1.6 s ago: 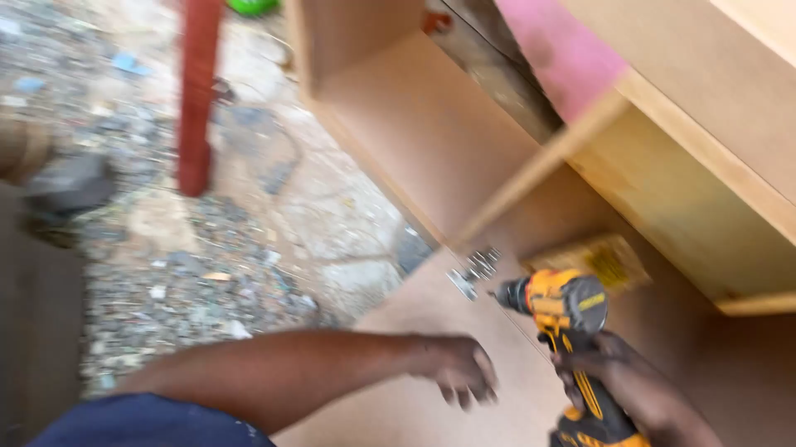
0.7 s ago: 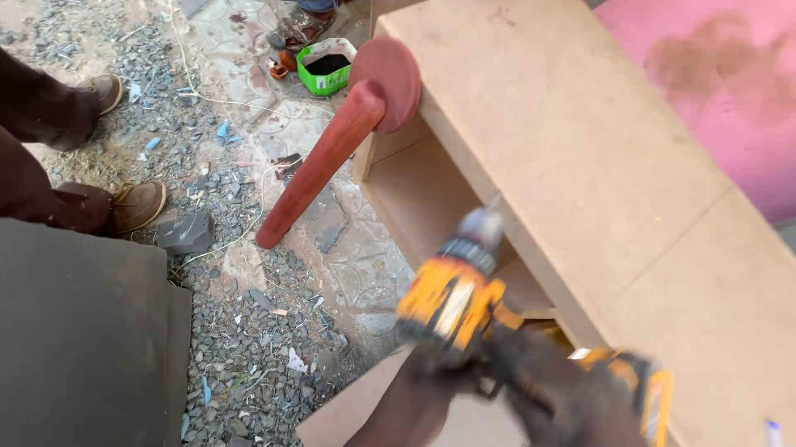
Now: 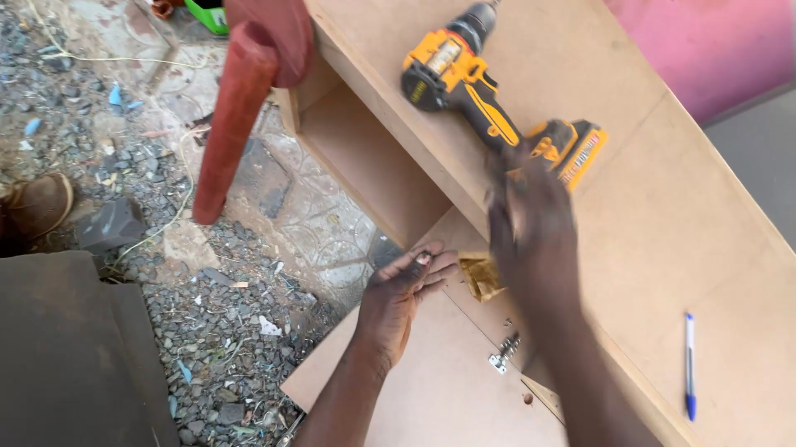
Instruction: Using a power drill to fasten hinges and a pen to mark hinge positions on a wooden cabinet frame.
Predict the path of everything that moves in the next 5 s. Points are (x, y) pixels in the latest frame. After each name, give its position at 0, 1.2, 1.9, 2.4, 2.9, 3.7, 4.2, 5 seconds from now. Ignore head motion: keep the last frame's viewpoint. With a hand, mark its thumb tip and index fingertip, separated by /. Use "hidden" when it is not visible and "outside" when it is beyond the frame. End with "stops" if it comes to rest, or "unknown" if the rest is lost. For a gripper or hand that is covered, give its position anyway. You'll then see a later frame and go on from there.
blue ballpoint pen: (690, 366) outside outside outside outside outside (556, 409) (559, 425)
metal cabinet hinge: hidden (609, 412) (609, 412) (609, 412) (609, 412) (609, 412) (580, 411) (565, 440)
left hand: (424, 259)/(436, 241) outside outside outside outside outside (530, 410)/(533, 410) (556, 426)/(549, 428)
right hand: (489, 198)/(505, 161) outside outside outside outside outside (578, 421)/(584, 415) (540, 439)/(545, 441)

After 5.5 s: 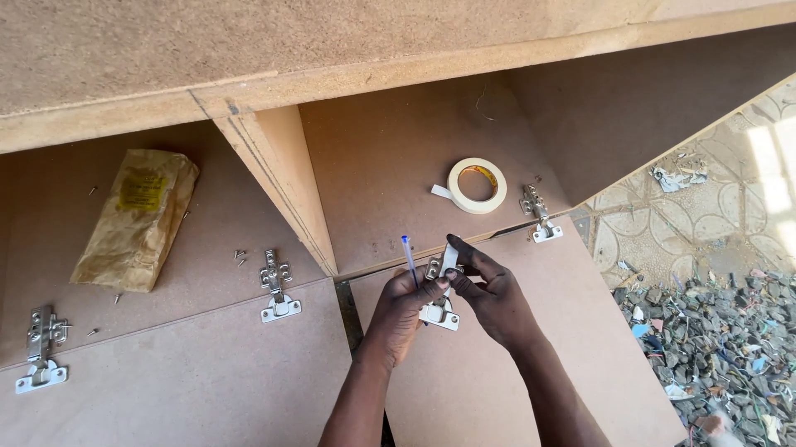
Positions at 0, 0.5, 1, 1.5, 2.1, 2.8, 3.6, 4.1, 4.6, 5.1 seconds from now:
blue ballpoint pen: (410, 263) (452, 298) (519, 326) (575, 341) (543, 359) (538, 370) (630, 425) outside outside outside
metal cabinet hinge: (440, 288) (474, 324) (490, 360) (496, 337) (477, 359) (473, 375) (483, 374) (496, 394) (497, 400) (501, 403)
left hand: (453, 277)/(452, 278) (481, 321)/(475, 322) (492, 343)/(501, 340) (499, 358)/(499, 377) (460, 368)/(454, 361) (459, 388)/(461, 383) (487, 387)/(484, 407) (494, 409)/(497, 429) (491, 413)/(509, 420) (494, 423)/(511, 424)
right hand: (449, 277)/(455, 242) (497, 292)/(490, 296) (516, 324)/(504, 325) (585, 327)/(574, 340) (525, 346)/(510, 337) (504, 369)/(499, 352) (617, 418)/(598, 374) (533, 424)/(527, 413) (532, 429)/(533, 426) (534, 435)/(532, 431)

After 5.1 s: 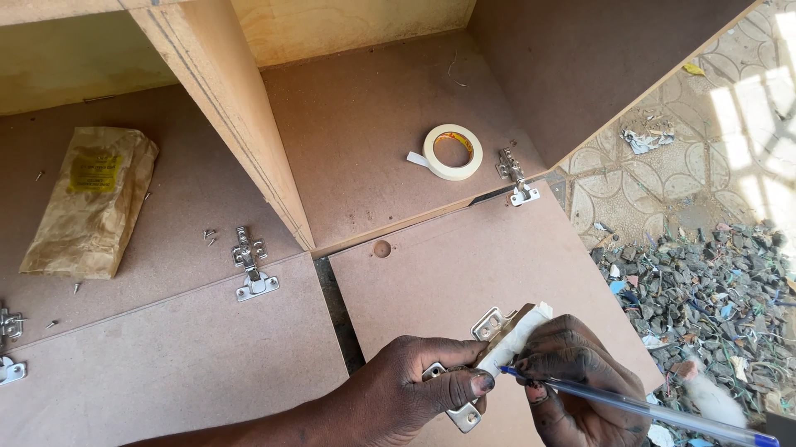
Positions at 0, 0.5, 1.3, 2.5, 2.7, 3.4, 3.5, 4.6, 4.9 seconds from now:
blue ballpoint pen: (637, 406) (654, 411) (653, 404) (457, 342) (467, 313) (425, 212) (426, 231) (412, 273) (419, 277)
roll of masking tape: (451, 151) (451, 151) (451, 151) (451, 151) (451, 151) (443, 182) (444, 198) (445, 260) (445, 260)
metal cabinet hinge: (488, 358) (493, 360) (491, 361) (422, 307) (427, 311) stops
left hand: (481, 372)/(499, 379) (486, 376)/(501, 383) (482, 380)/(499, 373) (418, 301)/(412, 308) (381, 275)/(384, 276) (379, 295)/(387, 274) (379, 296)/(387, 275) (392, 271)/(398, 267) (399, 272)/(408, 273)
right hand: (523, 383)/(520, 380) (538, 379)/(539, 379) (532, 376)/(534, 382) (441, 330)/(438, 319) (441, 286)/(438, 285) (439, 219)/(435, 203) (436, 236)/(435, 219) (440, 295)/(433, 280) (440, 297)/(433, 293)

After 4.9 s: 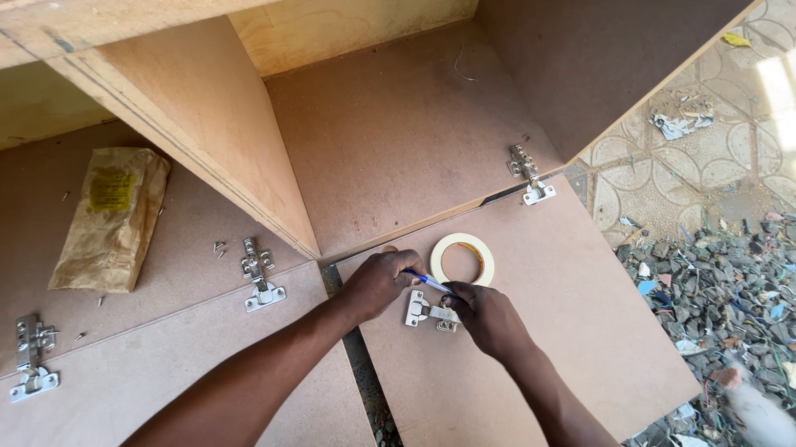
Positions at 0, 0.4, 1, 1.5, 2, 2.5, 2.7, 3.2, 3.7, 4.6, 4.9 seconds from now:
blue ballpoint pen: (433, 283) (559, 181) (474, 294) (444, 285) (428, 265) (499, 250) (497, 261) (509, 242) (468, 282) (510, 288) (519, 284)
roll of masking tape: (461, 262) (461, 262) (461, 262) (461, 262) (475, 273) (433, 288) (455, 295) (450, 289) (451, 292) (470, 384) (470, 384)
metal cabinet hinge: (529, 175) (528, 178) (445, 297) (383, 296) (375, 285) (388, 298) (415, 304) (430, 283) (433, 285) (424, 320) (413, 356)
left hand: (411, 278)/(420, 279) (464, 282)/(440, 227) (446, 293)/(435, 313) (386, 317)/(391, 294) (392, 300)/(383, 282) (428, 299)/(427, 280) (450, 310)/(450, 292) (443, 303)/(436, 290) (451, 302)/(443, 300) (442, 311)/(443, 312) (431, 367)/(437, 346)
right hand: (455, 304)/(449, 299) (534, 192)/(572, 199) (460, 293)/(463, 282) (456, 310)/(455, 284) (440, 286)/(441, 269) (457, 274)/(465, 270) (460, 281)/(466, 282) (471, 297)/(481, 271) (470, 310)/(476, 320) (510, 316)/(508, 319) (496, 333)/(494, 305)

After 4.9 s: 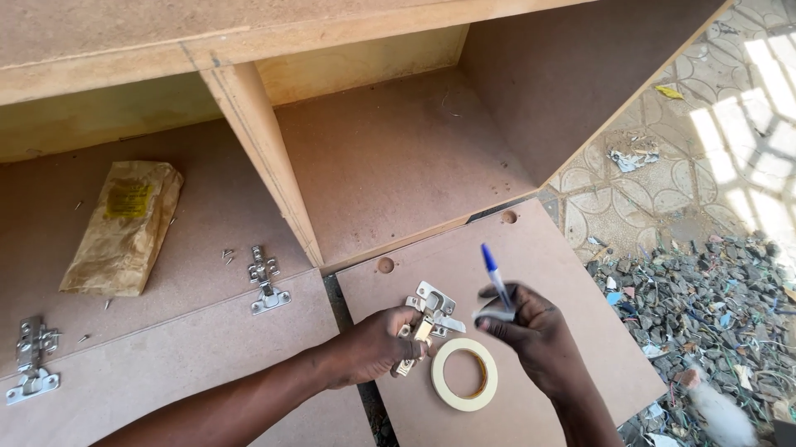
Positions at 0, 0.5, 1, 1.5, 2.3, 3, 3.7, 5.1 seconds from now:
blue ballpoint pen: (499, 281) (443, 316) (435, 313) (435, 312) (431, 312) (483, 296) (496, 274) (589, 359)
metal cabinet hinge: (420, 323) (428, 321) (432, 317) (436, 316) (438, 314) (441, 322) (443, 319) (464, 332)
left hand: (428, 352)/(431, 338) (424, 368)/(436, 322) (431, 364)/(432, 322) (432, 361)/(436, 325) (441, 353)/(445, 325) (440, 337)/(453, 335) (454, 342)/(452, 338) (440, 344)/(471, 336)
right hand: (482, 323)/(479, 300) (447, 345)/(448, 346) (445, 340)/(452, 339) (451, 337)/(454, 335) (452, 343)/(459, 337) (458, 321)/(479, 304) (460, 310)/(476, 296) (493, 357)/(487, 354)

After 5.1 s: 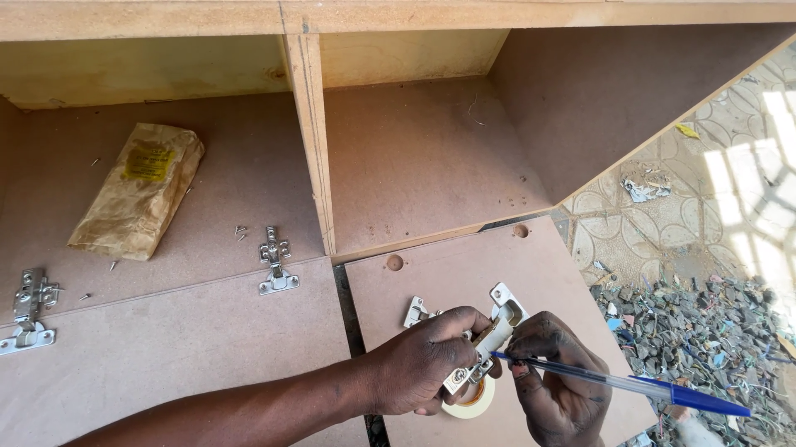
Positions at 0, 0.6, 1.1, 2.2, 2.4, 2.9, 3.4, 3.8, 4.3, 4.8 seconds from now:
blue ballpoint pen: (616, 381) (616, 380) (636, 379) (627, 379) (627, 376) (546, 371) (521, 379) (505, 354) (503, 375) (449, 334)
roll of masking tape: (464, 389) (464, 389) (464, 389) (464, 389) (464, 389) (464, 389) (464, 389) (464, 389) (464, 389) (382, 334)
metal cabinet hinge: (486, 340) (487, 340) (488, 339) (489, 340) (489, 340) (479, 337) (458, 349) (454, 321) (490, 324) (490, 324)
left hand: (463, 349)/(491, 346) (467, 351)/(494, 346) (465, 348)/(497, 343) (464, 349)/(495, 345) (461, 350)/(496, 342) (485, 339)/(487, 350) (470, 345)/(469, 358) (429, 309)/(426, 307) (400, 361)/(415, 342) (378, 359)/(384, 345)
right hand: (516, 368)/(510, 365) (517, 358)/(511, 359) (533, 353)/(526, 357) (525, 351)/(516, 353) (522, 354)/(516, 362) (501, 337)/(509, 332) (473, 350)/(474, 335) (478, 339)/(477, 318) (484, 358)/(497, 339) (410, 319)/(421, 298)

